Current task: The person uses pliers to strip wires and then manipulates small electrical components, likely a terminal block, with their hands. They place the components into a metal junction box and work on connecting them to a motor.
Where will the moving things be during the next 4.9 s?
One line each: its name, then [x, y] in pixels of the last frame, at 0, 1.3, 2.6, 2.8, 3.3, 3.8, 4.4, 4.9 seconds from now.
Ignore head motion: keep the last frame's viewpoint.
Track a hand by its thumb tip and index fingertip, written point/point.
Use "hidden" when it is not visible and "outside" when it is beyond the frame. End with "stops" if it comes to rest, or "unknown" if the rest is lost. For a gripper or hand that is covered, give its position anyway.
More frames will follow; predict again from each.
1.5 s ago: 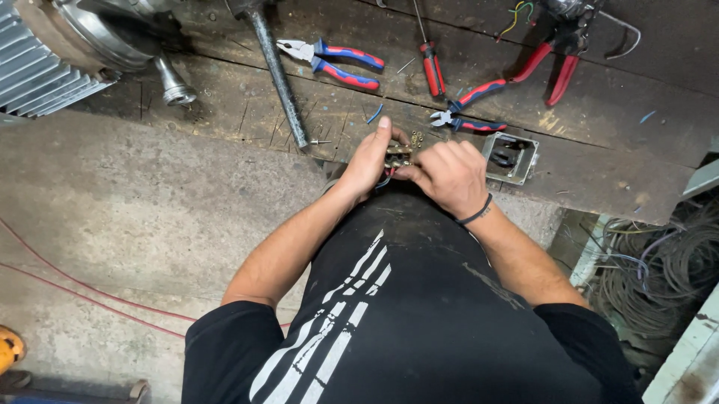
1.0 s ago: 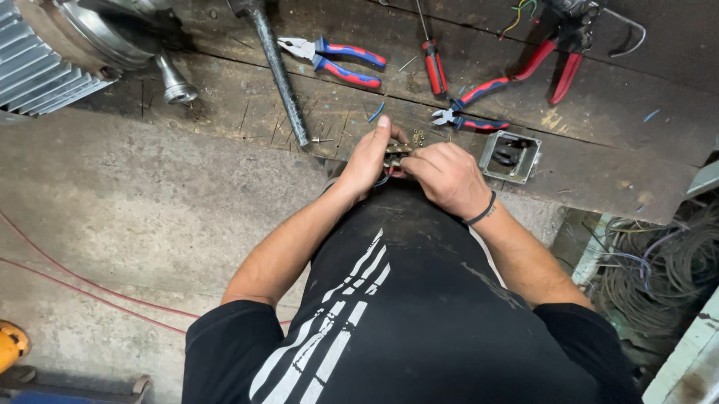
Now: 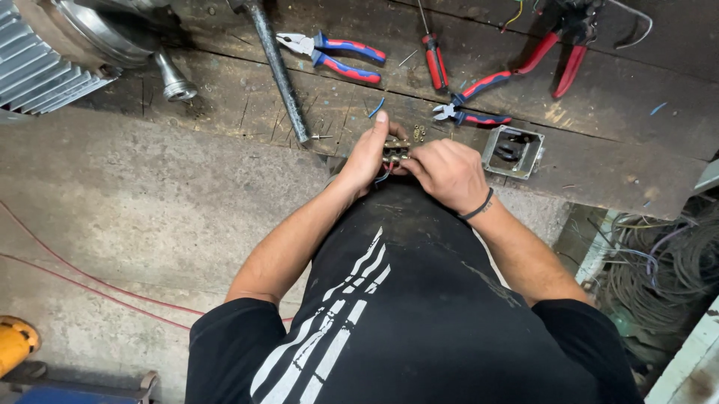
terminal block with brass studs: [395, 151] [409, 135] [404, 133] [393, 126] [398, 130] [402, 141] [422, 141] [423, 147]
left hand: [384, 117]/[407, 139] [406, 91]/[422, 121] [374, 109]/[404, 113] [366, 102]/[396, 107] [377, 104]/[398, 111] [387, 113]/[402, 119] [426, 151]/[423, 107] [431, 141]/[426, 124]
right hand: [406, 162]/[412, 156] [451, 140]/[452, 138] [413, 146]/[418, 140] [443, 132]/[444, 130] [407, 142]/[410, 135] [405, 151]/[403, 144] [422, 151]/[424, 147] [422, 157]/[424, 155]

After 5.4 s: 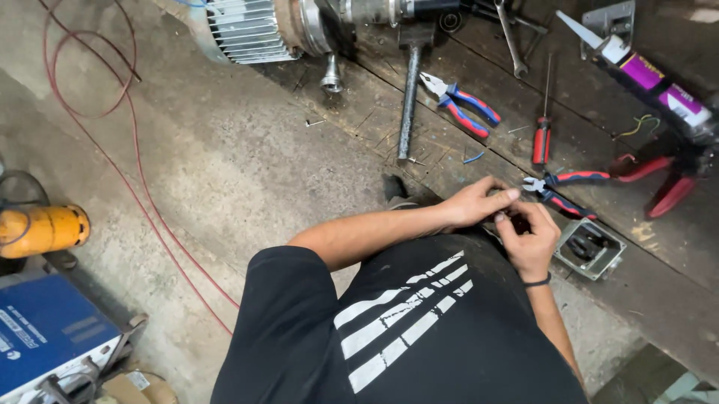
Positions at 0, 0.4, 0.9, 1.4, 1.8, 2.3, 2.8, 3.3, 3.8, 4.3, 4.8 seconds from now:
right hand: [500, 213]/[510, 207] [498, 215]/[508, 209] [495, 230]/[509, 211] [503, 226]/[514, 209] [512, 226]/[514, 209] [513, 224]/[513, 207] [513, 229]/[507, 213] [531, 237]/[507, 216] [530, 236]/[516, 212] [525, 227]/[520, 204] [527, 227]/[516, 206]

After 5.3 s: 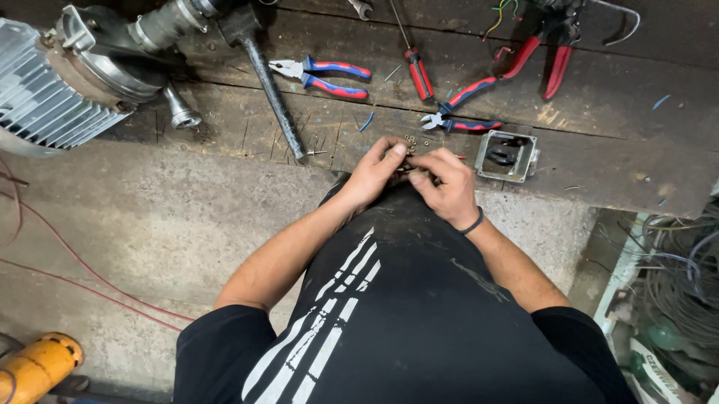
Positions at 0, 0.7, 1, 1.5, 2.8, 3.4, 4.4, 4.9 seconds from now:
terminal block with brass studs: [406, 163] [401, 162] [398, 161] [396, 162] [387, 155] [392, 147] stops
short dark wire piece: hidden hidden hidden hidden hidden [441, 160] [546, 121] [598, 76]
left hand: [402, 147]/[406, 146] [397, 144]/[405, 144] [393, 142]/[401, 143] [390, 138]/[402, 139] [371, 148]/[392, 129] [383, 155]/[394, 127] [379, 143]/[392, 133] [397, 149]/[392, 124]
right hand: [412, 174]/[409, 160] [400, 163]/[410, 157] [398, 167]/[396, 162] [412, 157]/[414, 151] [399, 165]/[396, 161] [452, 152]/[449, 151] [537, 122]/[542, 107] [387, 162]/[396, 151]

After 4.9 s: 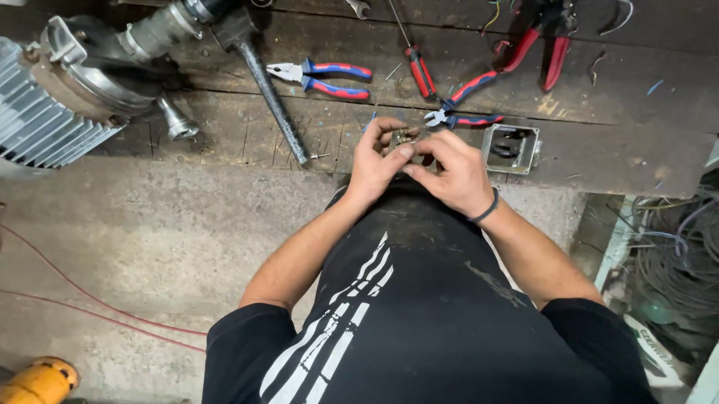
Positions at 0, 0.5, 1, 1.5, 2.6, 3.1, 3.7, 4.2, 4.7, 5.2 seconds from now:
terminal block with brass studs: [403, 143] [401, 150] [405, 151] [398, 154] [419, 141] [429, 137] [428, 129] [427, 132] [424, 132] [420, 133]
left hand: [410, 148]/[402, 124] [407, 139]/[399, 129] [417, 149]/[402, 133] [411, 162]/[392, 137] [438, 133]/[415, 135] [448, 133]/[423, 130] [442, 127]/[420, 124] [438, 128]/[419, 126] [437, 127]/[419, 124] [433, 125]/[417, 124]
right hand: [404, 163]/[412, 151] [404, 163]/[412, 157] [407, 172]/[413, 157] [402, 179]/[406, 168] [434, 151]/[443, 148] [440, 146]/[441, 142] [440, 144]/[442, 128] [435, 141]/[442, 140] [441, 144]/[438, 122] [434, 141]/[433, 129]

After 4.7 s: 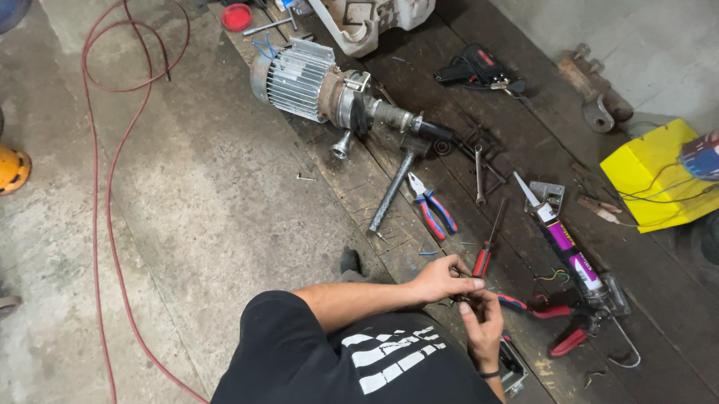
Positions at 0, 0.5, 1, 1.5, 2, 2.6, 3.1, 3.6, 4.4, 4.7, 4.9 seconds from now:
terminal block with brass studs: [464, 286] [461, 284] [460, 284] [390, 259] [275, 189] [241, 96] outside outside outside outside [215, 22]
left hand: [480, 285]/[467, 277] [479, 281]/[466, 276] [477, 285]/[464, 279] [399, 246]/[393, 249] [281, 174]/[285, 180] [249, 100]/[260, 109] outside outside outside outside [189, 10]/[230, 27]
right hand: [465, 306]/[474, 293] [462, 300]/[467, 294] [463, 302]/[471, 293] [389, 267]/[396, 267] [272, 192]/[278, 185] [228, 89]/[240, 95] outside outside outside outside [185, 6]/[194, 10]

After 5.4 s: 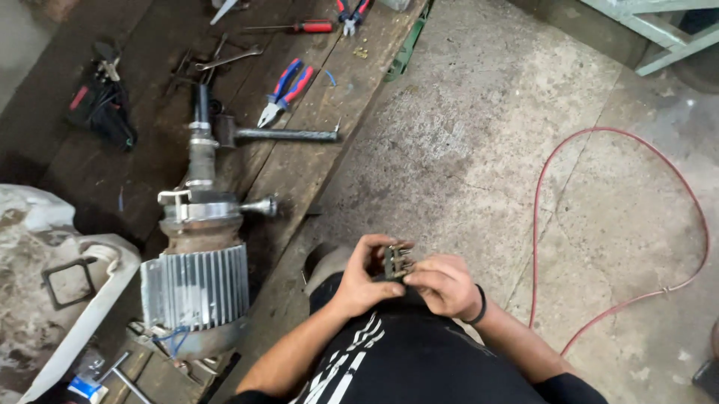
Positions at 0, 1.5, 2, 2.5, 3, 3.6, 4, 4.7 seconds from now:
terminal block with brass studs: [397, 261] outside outside outside [389, 10] [352, 30] [339, 35] [326, 64]
left hand: [404, 296]/[393, 242] outside/[406, 2] outside outside outside/[376, 20] [364, 28]/[341, 37] [350, 33]/[329, 39] [312, 68]/[318, 52]
right hand: [412, 284]/[405, 279] outside outside outside outside [365, 19]/[356, 16] [359, 27]/[352, 26] [370, 53]/[365, 53]

